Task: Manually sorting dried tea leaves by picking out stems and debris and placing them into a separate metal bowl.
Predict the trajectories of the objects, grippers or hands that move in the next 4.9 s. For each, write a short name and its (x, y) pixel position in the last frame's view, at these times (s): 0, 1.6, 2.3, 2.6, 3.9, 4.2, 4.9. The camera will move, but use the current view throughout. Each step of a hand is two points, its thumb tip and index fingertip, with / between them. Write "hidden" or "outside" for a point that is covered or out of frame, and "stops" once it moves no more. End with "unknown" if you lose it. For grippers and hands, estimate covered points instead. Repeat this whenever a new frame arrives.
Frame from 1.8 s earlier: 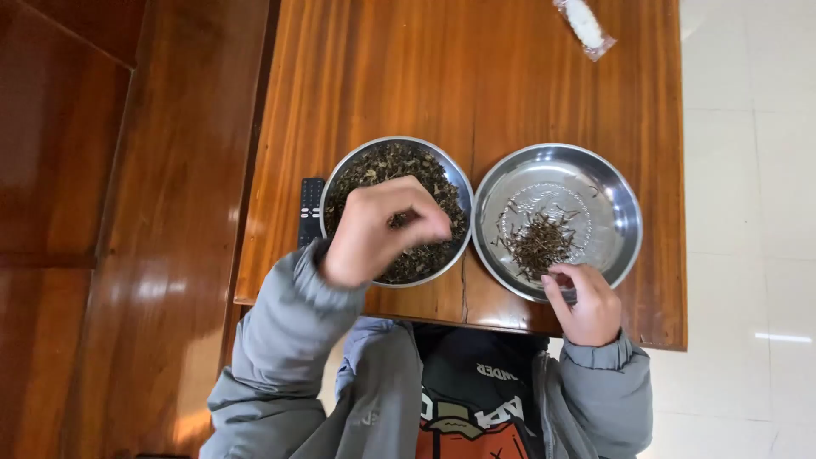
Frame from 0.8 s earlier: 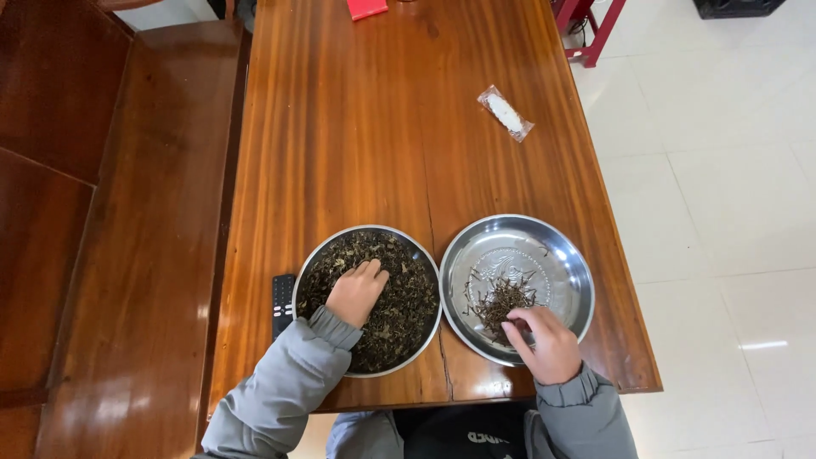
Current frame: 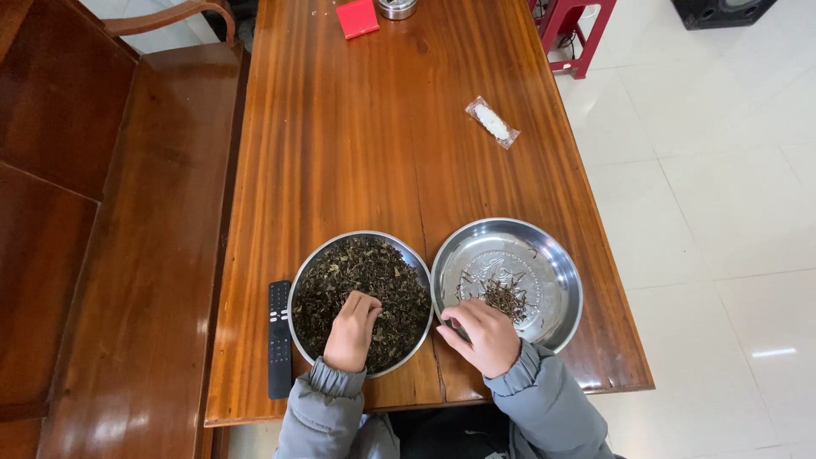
thin brown tea stem: hidden hidden hidden hidden hidden (421, 326) (450, 319)
left hand: (378, 307)/(378, 307) (378, 308)/(382, 304) (383, 306)/(390, 303) (382, 308)/(389, 304) (390, 319)/(392, 307) (413, 331)/(418, 324) (445, 324)/(444, 315)
right hand: (439, 325)/(447, 320) (469, 344)/(462, 332) (581, 415)/(584, 426) outside (420, 329)/(420, 306) (426, 328)/(420, 320) (454, 325)/(455, 319)

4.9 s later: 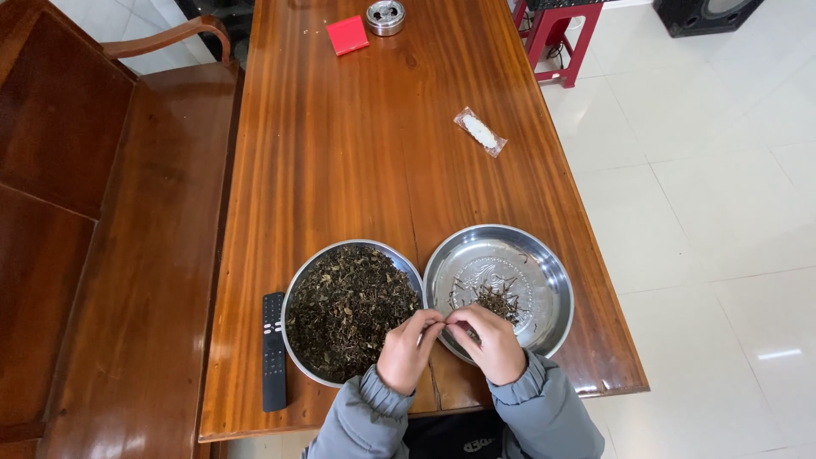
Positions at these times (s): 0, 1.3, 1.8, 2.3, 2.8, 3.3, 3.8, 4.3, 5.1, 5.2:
left hand: (440, 326)/(439, 317) (439, 326)/(436, 308) (375, 334)/(360, 307) (369, 325)/(364, 314) (374, 314)/(363, 312) (380, 316)/(370, 317) (368, 314)/(365, 316) (336, 286)/(334, 278) (349, 291)/(345, 283) (349, 291)/(346, 282)
right hand: (449, 326)/(450, 320) (475, 320)/(479, 317) (485, 308)/(489, 299) (483, 311)/(486, 303) (482, 313)/(486, 303) (479, 314)/(483, 303) (477, 314)/(479, 306) stops

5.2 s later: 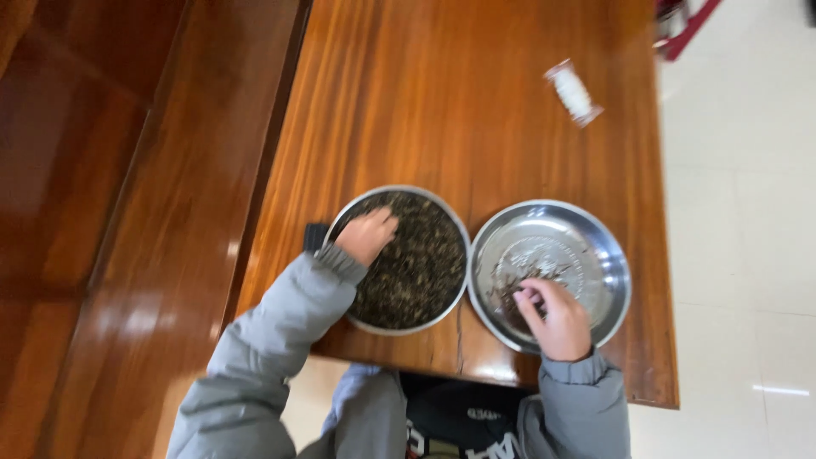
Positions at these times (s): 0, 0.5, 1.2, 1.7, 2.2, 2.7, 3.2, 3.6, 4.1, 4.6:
thin brown tea stem: hidden hidden (476, 298) (492, 304) hidden hidden hidden hidden hidden hidden
left hand: (391, 237)/(389, 228) (389, 236)/(393, 224) (462, 300)/(475, 294) (489, 310)/(485, 313) (391, 230)/(385, 226) (390, 228)/(387, 220) (382, 236)/(383, 222) (405, 253)/(407, 243) (487, 314)/(484, 311) (451, 279)/(449, 283)
right hand: (519, 294)/(523, 286) (514, 293)/(516, 287) (481, 302)/(487, 292) (489, 309)/(488, 307) (522, 297)/(527, 297) (524, 301)/(533, 299) (533, 292)/(536, 289) (519, 296)/(521, 291) (488, 312)/(491, 311) (505, 304)/(506, 304)

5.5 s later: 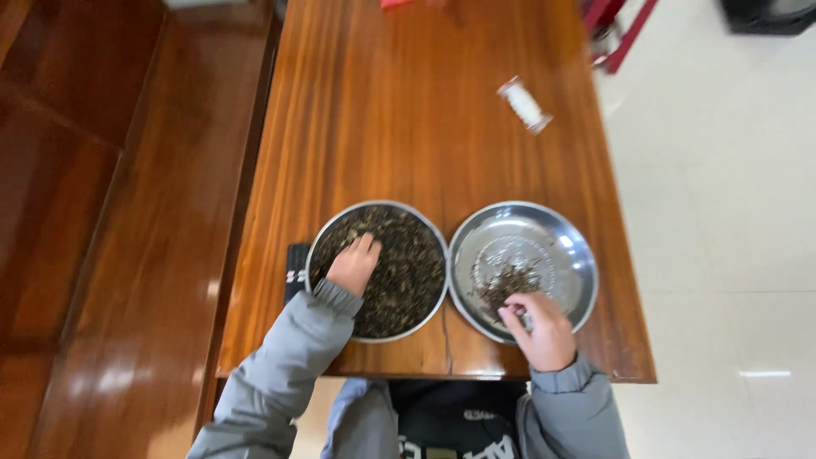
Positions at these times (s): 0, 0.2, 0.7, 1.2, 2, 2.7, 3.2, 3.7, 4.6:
left hand: (368, 260)/(375, 248) (366, 257)/(373, 246) (363, 255)/(370, 242) (366, 264)/(368, 261) (402, 305)/(404, 305) (471, 331)/(471, 328) (469, 322)/(469, 313) (376, 296)/(372, 274) (377, 287)/(375, 278)
right hand: (503, 308)/(507, 303) (506, 319)/(511, 317) (515, 349)/(519, 348) (510, 357)/(515, 356) (497, 362)/(502, 355) (476, 331)/(475, 327) (483, 325)/(485, 327) (515, 307)/(520, 302) (515, 309)/(517, 305)

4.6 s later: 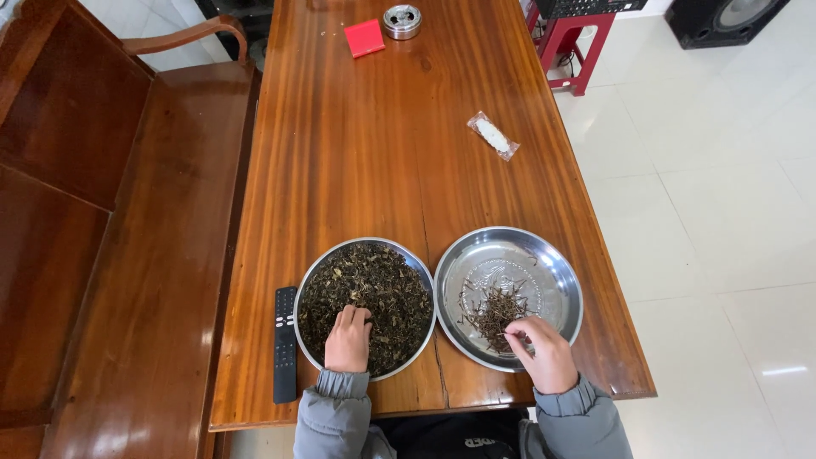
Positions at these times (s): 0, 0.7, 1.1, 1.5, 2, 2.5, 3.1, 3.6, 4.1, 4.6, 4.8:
thin brown tea stem: hidden hidden hidden hidden hidden hidden hidden (377, 314) (404, 328) (406, 327) (415, 329)
left hand: (370, 326)/(368, 317) (366, 321)/(372, 315) (370, 326)/(369, 323) (373, 328)/(366, 316) (372, 326)/(366, 322) (375, 329)/(368, 320) (361, 313)/(356, 312) (379, 318)/(377, 313) (397, 329)/(400, 326) (398, 327)/(399, 324) (390, 325)/(391, 321)
right hand: (507, 336)/(508, 332) (505, 336)/(506, 328) (507, 335)/(509, 325) (504, 334)/(507, 324) (497, 328)/(499, 319) (490, 329)/(493, 319) (493, 338)/(495, 330) (443, 336)/(440, 332) (409, 330)/(410, 325) (413, 328)/(415, 327) (422, 328)/(423, 329)

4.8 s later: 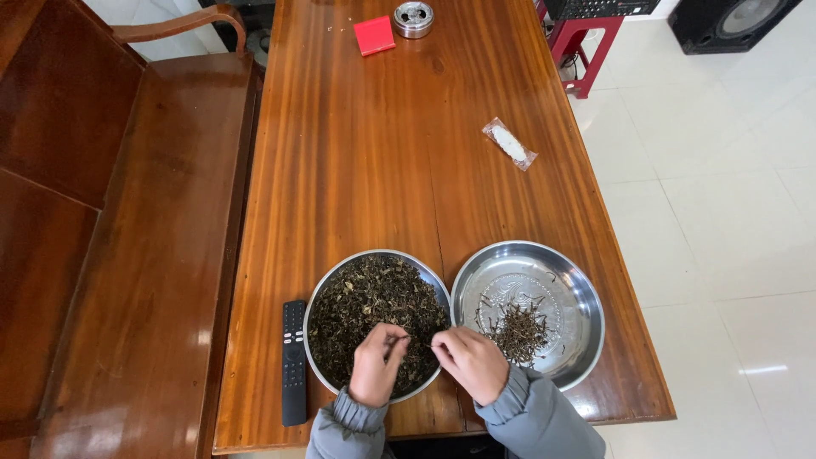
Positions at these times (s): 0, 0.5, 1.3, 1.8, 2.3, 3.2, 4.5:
thin brown tea stem: (430, 346) (493, 332) hidden hidden hidden hidden hidden
thin brown tea stem: hidden hidden (454, 353) (457, 352) (455, 365) (453, 388) hidden
left hand: (403, 340)/(403, 336) (366, 333)/(366, 333) (451, 349)/(447, 352) (453, 353)/(451, 359) (441, 353)/(438, 353) (397, 336)/(387, 336) (400, 330)/(389, 331)
right hand: (437, 344)/(438, 346) (496, 338)/(500, 331) (463, 364)/(473, 353) (461, 357)/(464, 348) (489, 353)/(489, 352) (458, 390)/(461, 378) (502, 347)/(507, 350)

